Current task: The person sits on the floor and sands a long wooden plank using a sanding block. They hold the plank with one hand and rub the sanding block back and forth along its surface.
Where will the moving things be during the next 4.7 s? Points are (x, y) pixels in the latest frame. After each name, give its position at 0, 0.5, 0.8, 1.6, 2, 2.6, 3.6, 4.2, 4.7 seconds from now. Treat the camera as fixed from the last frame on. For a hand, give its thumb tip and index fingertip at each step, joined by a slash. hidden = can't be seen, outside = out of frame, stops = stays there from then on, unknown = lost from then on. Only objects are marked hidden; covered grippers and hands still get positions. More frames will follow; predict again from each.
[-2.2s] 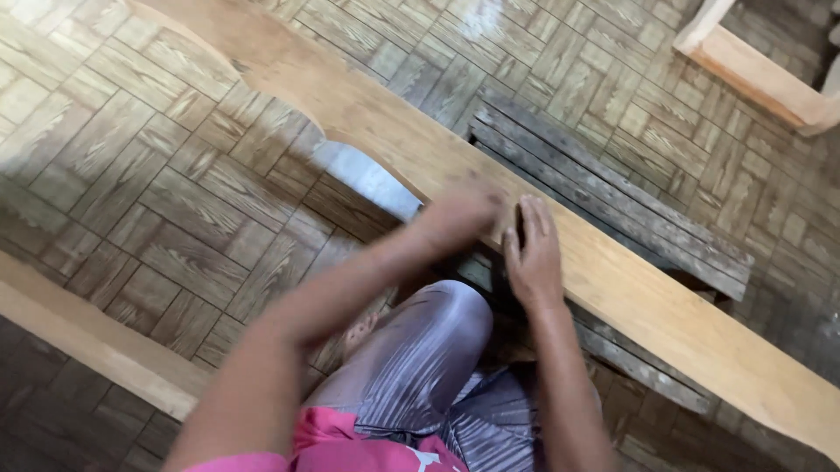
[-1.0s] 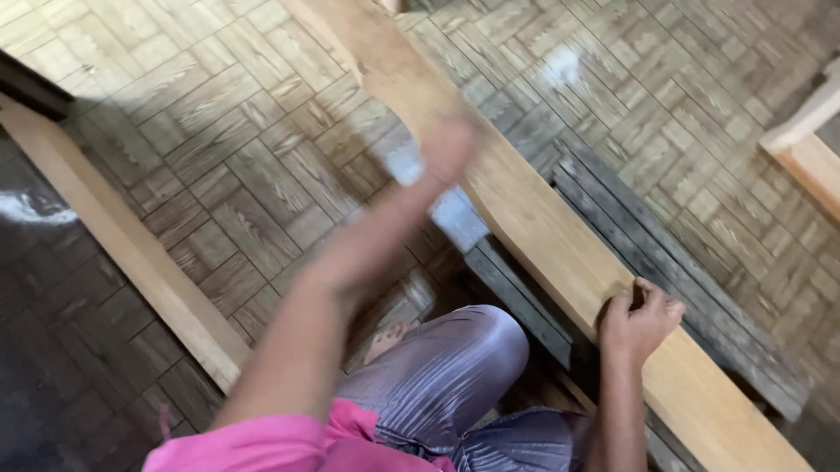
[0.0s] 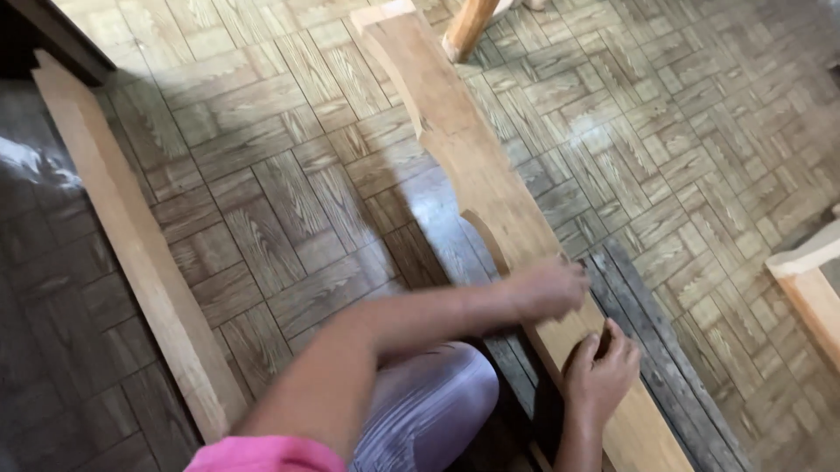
reddish sanding block: (575, 278) (504, 200) (488, 198) (461, 127) (572, 283) (575, 293) (564, 310) (546, 269) (546, 268)
long wooden plank with scalloped edge: (577, 334) (573, 327) (570, 324) (569, 321) (571, 335) (575, 343) (592, 360) (595, 370) (595, 370)
left hand: (569, 309)/(567, 309) (512, 211)/(508, 222) (505, 212)/(491, 220) (466, 136)/(464, 136) (573, 314)/(572, 305) (574, 322)/(576, 316) (568, 336)/(566, 332) (553, 247)/(550, 253) (553, 247)/(552, 254)
right hand: (597, 337)/(610, 322) (598, 337)/(609, 322) (598, 338)/(609, 323) (595, 336)/(607, 322) (593, 338)/(608, 321) (595, 338)/(609, 323) (632, 358)/(645, 336) unknown

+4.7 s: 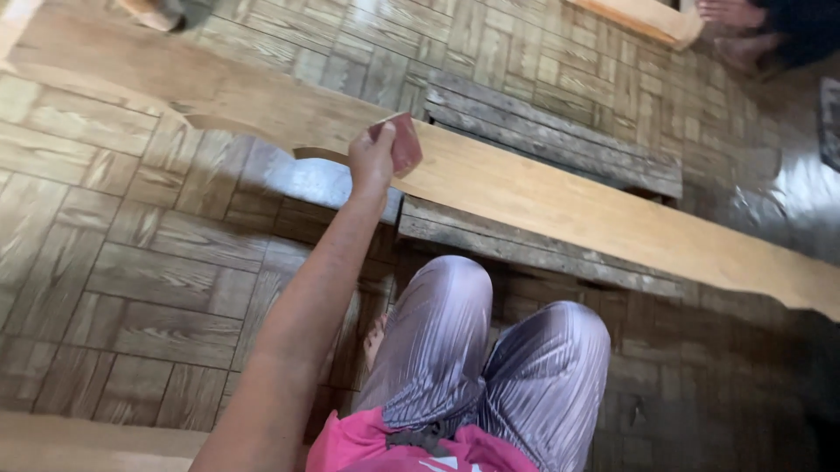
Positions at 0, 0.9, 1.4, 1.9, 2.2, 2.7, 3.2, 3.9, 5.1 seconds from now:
reddish sanding block: (400, 144) (393, 142) (270, 138) (280, 131) (280, 131) (277, 137) (286, 149) (303, 161) (418, 147)
long wooden plank with scalloped edge: (492, 184) (492, 184) (484, 182) (492, 187) (489, 181) (491, 190) (476, 178) (463, 174) (481, 175)
left hand: (389, 123)/(395, 129) (379, 123)/(376, 128) (245, 128)/(248, 133) (262, 119)/(271, 128) (260, 117)/(270, 127) (257, 127)/(266, 133) (265, 144)/(274, 147) (304, 141)/(297, 143) (435, 163)/(428, 147)
right hand: (471, 451)/(456, 440) (587, 269)/(611, 193) (590, 262)/(613, 184) (596, 262)/(620, 188) (597, 262)/(613, 189) (603, 267)/(613, 192) (530, 184)/(527, 146) (486, 166)/(490, 145) (495, 161)/(501, 151)

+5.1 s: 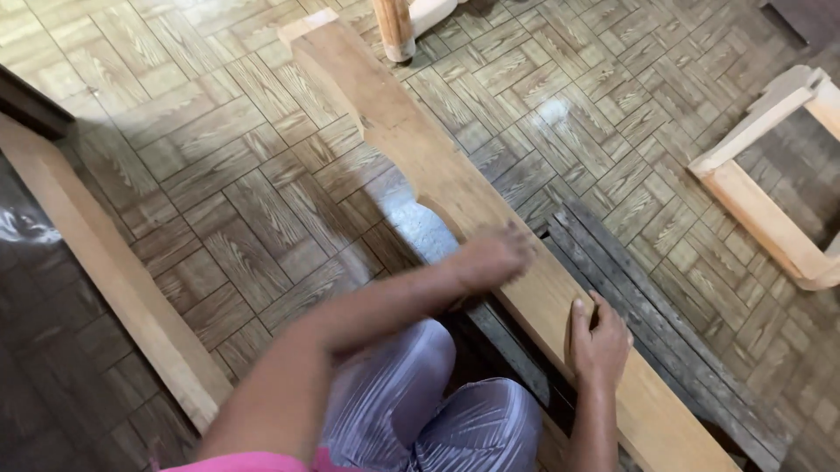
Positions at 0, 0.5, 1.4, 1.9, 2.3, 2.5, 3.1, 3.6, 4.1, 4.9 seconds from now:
reddish sanding block: (517, 244) (482, 231) (493, 199) (464, 167) (519, 231) (511, 231) (516, 267) (496, 265) (462, 230) (538, 267)
left hand: (523, 266)/(526, 249) (484, 239)/(489, 224) (500, 182)/(498, 185) (480, 177)/(483, 166) (537, 238)/(536, 230) (519, 250)/(518, 241) (521, 284)/(527, 280) (511, 270)/(503, 270) (458, 242)/(466, 239) (543, 281)/(541, 280)

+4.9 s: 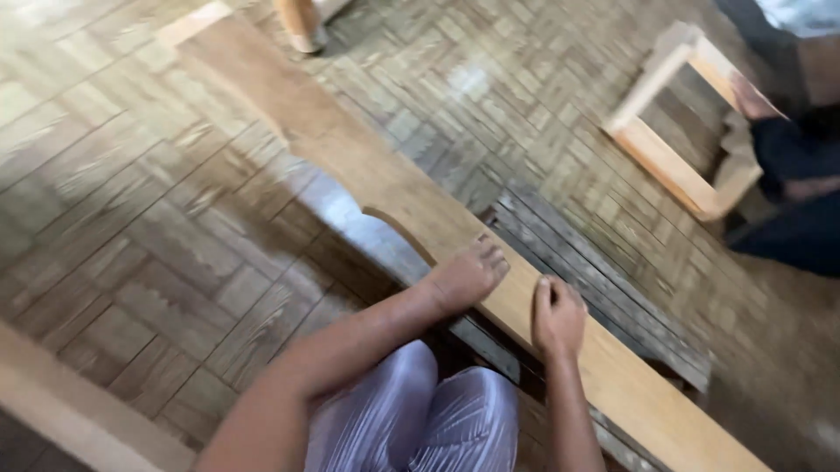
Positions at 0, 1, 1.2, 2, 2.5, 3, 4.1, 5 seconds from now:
reddish sanding block: (492, 257) (413, 182) (362, 126) (347, 133) (458, 216) (479, 236) (349, 145) (420, 192)
left hand: (499, 270)/(496, 269) (438, 201)/(434, 195) (382, 139)/(379, 131) (370, 161)/(372, 154) (479, 223)/(465, 219) (485, 245)/(478, 239) (385, 182)/(376, 169) (445, 216)/(434, 207)

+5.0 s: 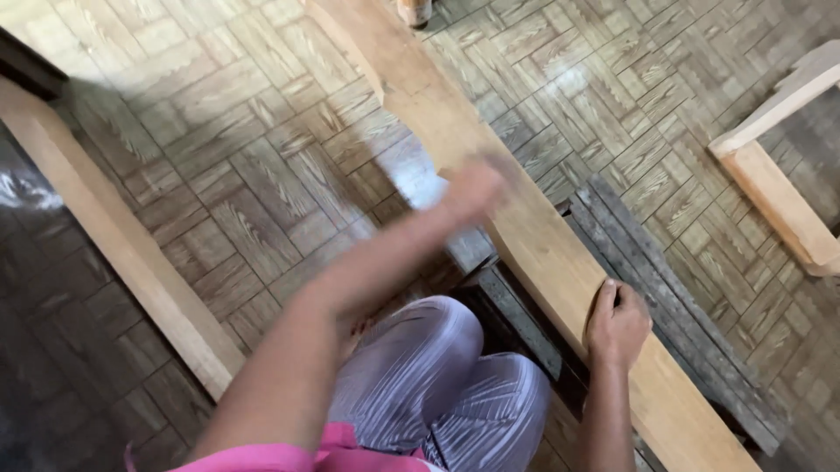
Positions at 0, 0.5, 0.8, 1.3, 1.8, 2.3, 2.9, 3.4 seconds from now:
reddish sanding block: (496, 172) (449, 107) (534, 223) (471, 137) (470, 131) stops
long wooden plank with scalloped edge: (570, 282) (566, 289) (569, 284) (566, 286) (559, 261) (548, 249) (547, 246) (555, 252)
left hand: (516, 199)/(507, 190) (469, 119)/(467, 122) (536, 241)/(537, 227) (486, 143)/(481, 142) (490, 146)/(486, 141) (491, 140)/(489, 140) (474, 146)/(482, 149) (472, 146)/(478, 143)
right hand: (611, 282)/(607, 290) (614, 286)/(601, 292) (609, 282)/(606, 288) (606, 282)/(603, 285) (524, 274)/(563, 230) (504, 260)/(535, 202) (504, 262)/(542, 203) (503, 262)/(542, 207)

